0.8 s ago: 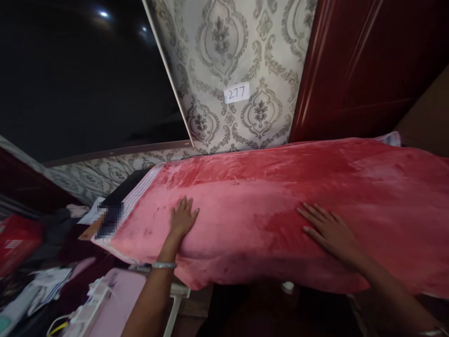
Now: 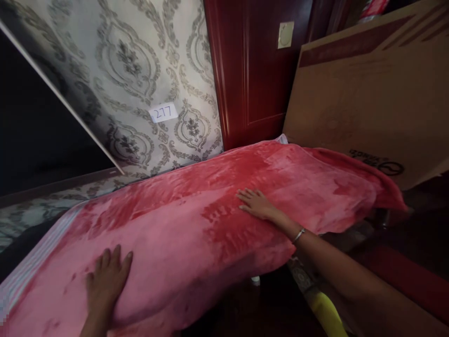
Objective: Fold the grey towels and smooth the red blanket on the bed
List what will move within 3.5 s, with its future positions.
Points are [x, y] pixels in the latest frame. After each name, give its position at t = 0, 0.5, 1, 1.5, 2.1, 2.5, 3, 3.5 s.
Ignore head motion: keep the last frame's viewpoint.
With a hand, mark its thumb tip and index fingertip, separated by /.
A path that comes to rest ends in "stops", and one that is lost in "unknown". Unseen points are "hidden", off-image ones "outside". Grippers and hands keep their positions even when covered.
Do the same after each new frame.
left hand: [124, 255]/[117, 247] [157, 233]/[153, 223] [209, 216]/[208, 205] [211, 217]/[210, 205] [226, 215]/[222, 202] [265, 214]/[256, 200] [169, 242]/[161, 232] [166, 241]/[159, 231]
right hand: [239, 207]/[235, 196] [268, 190]/[266, 182] [305, 173]/[305, 167] [320, 170]/[324, 165] [277, 184]/[276, 178] [278, 185]/[277, 179] [277, 184]/[277, 178] [235, 221]/[230, 206]

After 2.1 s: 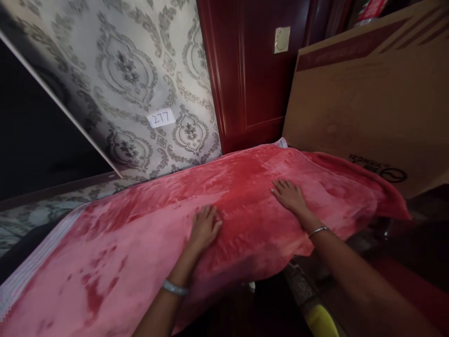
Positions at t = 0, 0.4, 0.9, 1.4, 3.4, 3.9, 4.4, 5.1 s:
red plush blanket: [214, 220] [214, 220] [214, 220] [214, 220] [214, 220] [214, 220] [213, 226] [208, 228]
left hand: [218, 221]/[215, 207] [258, 221]/[250, 206] [162, 246]/[155, 235] [159, 245]/[153, 235] [59, 295]/[69, 286] [100, 266]/[106, 264] [108, 263]/[111, 265] [96, 263]/[101, 263]
right hand: [272, 190]/[273, 183] [273, 191]/[273, 184] [273, 190]/[273, 183] [227, 227]/[223, 212] unknown

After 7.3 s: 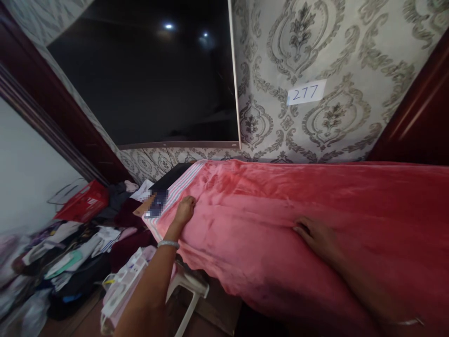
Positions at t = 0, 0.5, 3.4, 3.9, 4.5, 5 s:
red plush blanket: [323, 239] [323, 238] [395, 245] [350, 224] [393, 242] [406, 255]
left hand: [192, 204]/[196, 205] [189, 201]/[191, 203] [315, 186]/[293, 191] unknown
right hand: [295, 225]/[297, 230] [295, 224]/[296, 229] outside outside outside [425, 216]/[405, 212]

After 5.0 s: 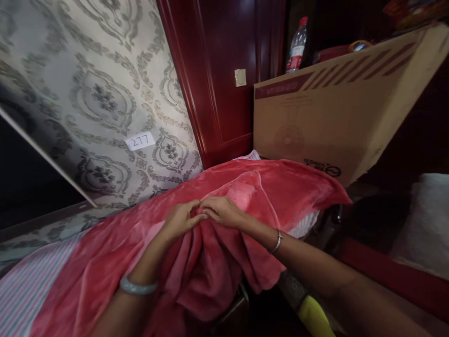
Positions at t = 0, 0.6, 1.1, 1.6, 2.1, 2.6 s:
left hand: [207, 215]/[204, 211] [203, 212]/[202, 209] [187, 205]/[184, 210] [180, 205]/[178, 209] [178, 207]/[176, 210] [176, 207]/[172, 213]
right hand: [205, 210]/[200, 212] [273, 230]/[273, 218] [274, 190]/[270, 176] [271, 185]/[264, 181] [268, 197]/[262, 190] [273, 183]/[271, 183]

